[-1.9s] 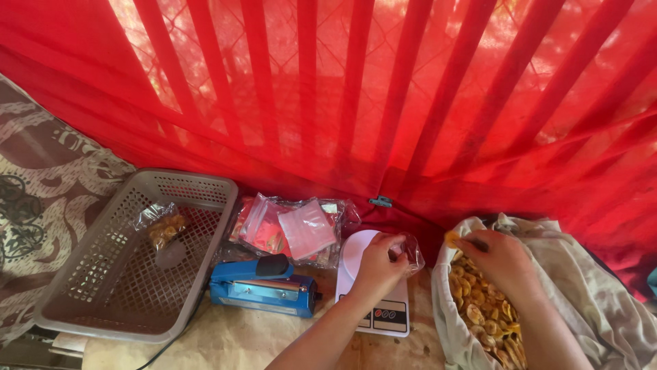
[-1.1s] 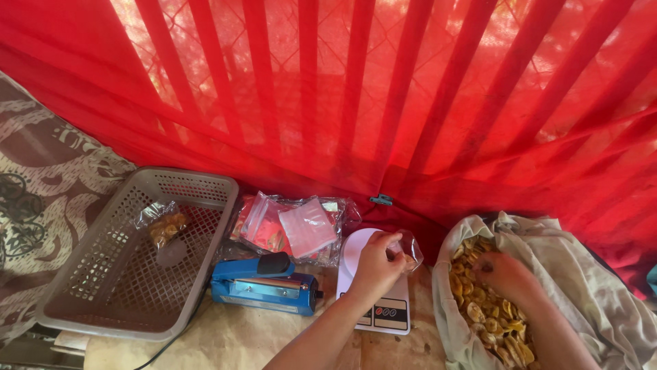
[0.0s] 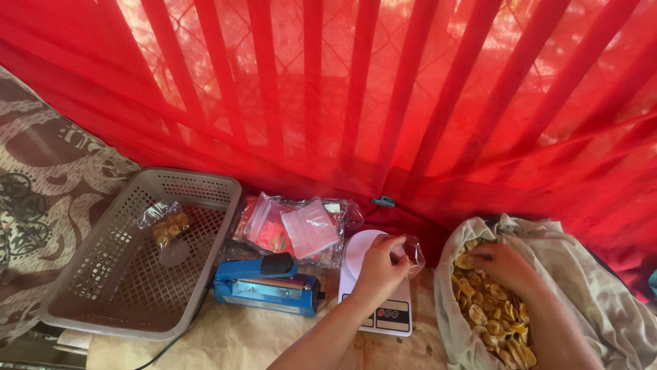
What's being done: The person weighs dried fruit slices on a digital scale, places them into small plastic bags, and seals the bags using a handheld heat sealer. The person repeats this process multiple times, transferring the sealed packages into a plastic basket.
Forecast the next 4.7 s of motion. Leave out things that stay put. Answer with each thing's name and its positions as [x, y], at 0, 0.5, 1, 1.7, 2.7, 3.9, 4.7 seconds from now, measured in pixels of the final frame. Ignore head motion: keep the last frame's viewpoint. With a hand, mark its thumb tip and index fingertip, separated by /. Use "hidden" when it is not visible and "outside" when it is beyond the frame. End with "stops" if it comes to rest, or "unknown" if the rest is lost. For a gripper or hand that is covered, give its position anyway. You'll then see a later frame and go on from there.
left hand: [405, 257]/[404, 239] [408, 259]/[407, 241] [403, 257]/[409, 237] [377, 251]/[388, 240] [395, 256]/[400, 240] [398, 257]/[405, 241] [402, 258]/[408, 242]
right hand: [471, 259]/[469, 257] [472, 253]/[472, 249] [423, 253]/[408, 240] [427, 243]/[421, 233] [490, 264]/[474, 253] [471, 247]/[476, 245] [463, 262]/[465, 259]

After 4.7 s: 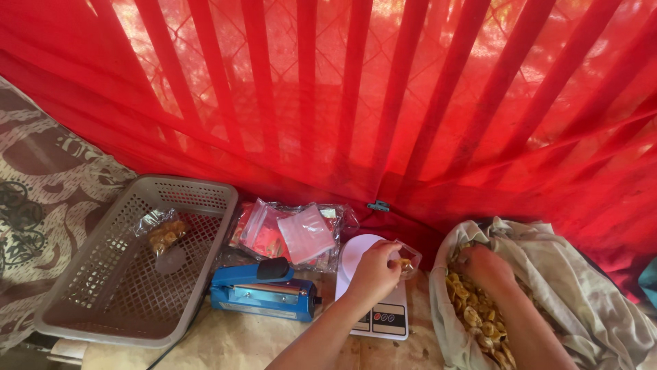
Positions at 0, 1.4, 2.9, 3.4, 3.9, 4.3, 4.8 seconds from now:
small clear plastic bag: [406, 261] [402, 264] [374, 264] [370, 262] [387, 271] [377, 269] [363, 259]
left hand: [395, 263]/[401, 246] [391, 266]/[400, 249] [366, 293]/[374, 283] [373, 289]/[379, 275] [380, 259]/[390, 250] [365, 256]/[381, 249] [371, 281]/[380, 279]
right hand: [457, 266]/[459, 263] [418, 256]/[406, 248] [491, 252]/[479, 247] [476, 266]/[476, 262] [397, 264]/[392, 257] [388, 261]/[390, 252] [411, 260]/[406, 252]

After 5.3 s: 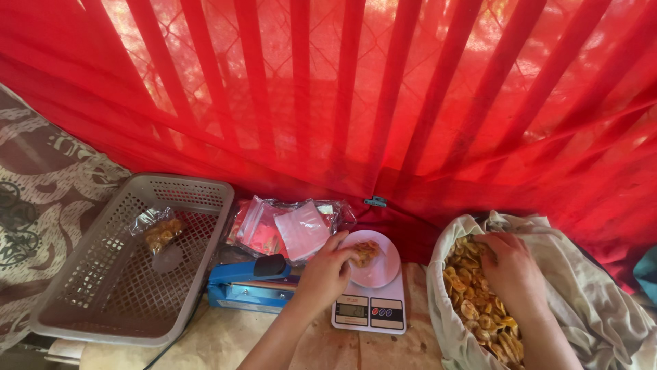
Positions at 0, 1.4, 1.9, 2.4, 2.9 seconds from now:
left hand: [348, 265]/[355, 258] [346, 271]/[354, 261] [341, 269]/[348, 259] [362, 289]/[370, 285] [362, 266]/[362, 254]
right hand: [483, 250]/[475, 235] [423, 276]/[423, 273] [418, 264]/[415, 254] [410, 292]/[394, 274] [402, 275]/[397, 262]

